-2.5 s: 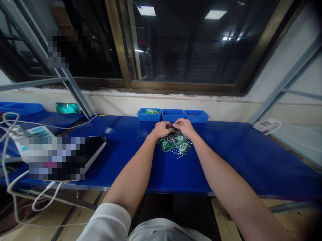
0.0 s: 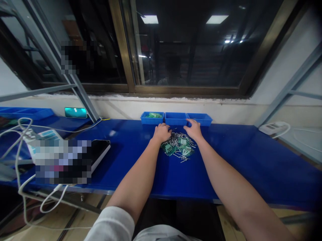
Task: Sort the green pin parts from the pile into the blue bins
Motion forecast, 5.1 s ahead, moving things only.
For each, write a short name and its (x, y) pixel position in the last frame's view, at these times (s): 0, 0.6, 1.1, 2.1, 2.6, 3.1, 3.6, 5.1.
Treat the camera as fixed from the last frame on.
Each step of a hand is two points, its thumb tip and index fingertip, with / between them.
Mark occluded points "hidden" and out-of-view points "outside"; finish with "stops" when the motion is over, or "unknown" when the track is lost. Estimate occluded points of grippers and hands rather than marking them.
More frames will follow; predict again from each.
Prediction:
thin metal pin part: hidden (175, 133) (176, 130) (176, 127) (183, 123) hidden hidden hidden
left hand: (171, 130)/(170, 129) (169, 133)/(171, 134) (174, 129)/(176, 129) (175, 127)/(176, 130) (171, 122)/(169, 130) (170, 125)/(168, 130) (173, 133)/(172, 133) (175, 124)/(173, 131)
right hand: (184, 126)/(185, 120) (175, 135)/(175, 133) (177, 129)/(176, 131) (178, 127)/(178, 126) (186, 122)/(185, 122) (186, 126)/(190, 115) (175, 135)/(174, 132) (177, 124)/(178, 132)

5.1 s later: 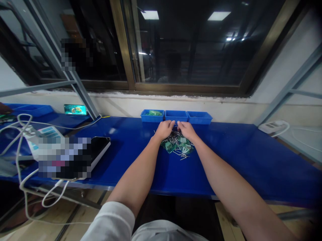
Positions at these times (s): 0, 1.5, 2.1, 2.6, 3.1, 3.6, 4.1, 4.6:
left hand: (175, 122)/(173, 128) (167, 121)/(165, 127) (166, 126)/(159, 126) (159, 140)/(156, 138) (157, 143)/(156, 141) (155, 146)/(155, 143) (162, 138)/(161, 139) (174, 127)/(170, 132)
right hand: (178, 122)/(178, 130) (186, 122)/(190, 114) (183, 125)/(185, 117) (180, 127)/(181, 119) (179, 128)/(180, 121) (178, 129)/(179, 122) (175, 128)/(174, 126) (174, 125)/(175, 132)

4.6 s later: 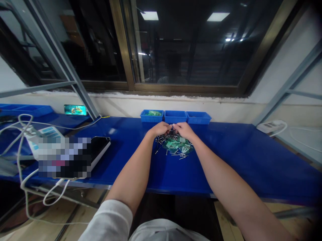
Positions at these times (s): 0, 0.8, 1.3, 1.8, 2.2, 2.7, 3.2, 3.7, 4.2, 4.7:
thin metal pin part: (172, 126) (176, 123) (188, 117) hidden hidden hidden hidden hidden hidden hidden
thin metal pin part: hidden hidden hidden hidden hidden (157, 150) (175, 124) (175, 125) (175, 123) hidden
left hand: (173, 127)/(169, 132) (174, 123)/(172, 128) (171, 124)/(170, 125) (170, 123)/(169, 124) (161, 148)/(154, 142) (154, 151)/(152, 153) (175, 124)/(173, 129) (174, 124)/(172, 130) (173, 122)/(171, 128) (168, 120)/(167, 121)
right hand: (173, 125)/(174, 131) (178, 121)/(180, 122) (188, 116)/(190, 113) (187, 121)/(189, 116) (185, 126)/(185, 123) (185, 126)/(185, 124) (176, 125)/(175, 126) (176, 125)/(176, 127) (178, 123)/(178, 124) (187, 118)/(189, 113)

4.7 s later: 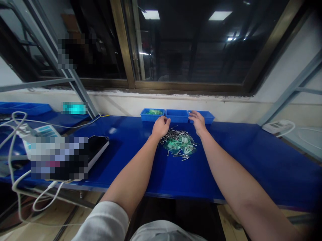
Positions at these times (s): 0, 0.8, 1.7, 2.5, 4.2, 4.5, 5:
left hand: (169, 119)/(168, 120) (174, 130)/(172, 127) (172, 126)/(175, 115) (174, 121)/(173, 127) (166, 124)/(167, 123) (172, 128)/(172, 126) (174, 131)/(174, 130)

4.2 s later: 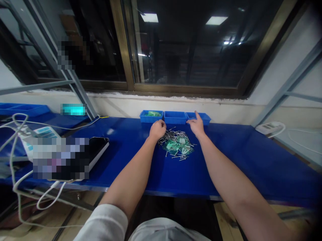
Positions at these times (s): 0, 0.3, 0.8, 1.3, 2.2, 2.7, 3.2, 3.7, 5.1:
thin metal pin part: hidden hidden (174, 131) (174, 126) (174, 126) (190, 118) hidden hidden hidden
left hand: (165, 125)/(166, 125) (171, 129)/(171, 127) (172, 132)/(173, 131) (172, 128)/(174, 126) (172, 126)/(172, 129) (163, 123)/(164, 123) (167, 127)/(164, 127) (173, 129)/(169, 129) (173, 125)/(173, 127)

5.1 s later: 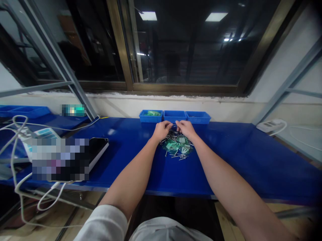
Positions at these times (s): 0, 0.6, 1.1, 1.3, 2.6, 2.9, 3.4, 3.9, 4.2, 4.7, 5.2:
thin metal pin part: (174, 125) (176, 125) (189, 117) hidden hidden hidden hidden hidden hidden hidden hidden
thin metal pin part: hidden hidden hidden hidden (173, 131) (173, 129) (175, 125) (176, 125) (176, 125) (177, 124) hidden
left hand: (172, 125)/(173, 127) (169, 121)/(169, 126) (162, 123)/(164, 123) (165, 125)/(164, 123) (170, 130)/(172, 131) (171, 131)/(173, 130) (174, 128)/(175, 129) (173, 129)/(173, 128) (173, 126)/(173, 128) (173, 125)/(173, 127) (168, 127)/(168, 125)
right hand: (176, 122)/(177, 127) (180, 121)/(180, 125) (188, 119)/(189, 115) (188, 121)/(194, 112) (175, 133)/(175, 133) (174, 130)/(174, 130) (175, 121)/(176, 123) (177, 119)/(178, 125) (176, 119)/(179, 128) (180, 120)/(179, 124) (184, 123)/(188, 115)

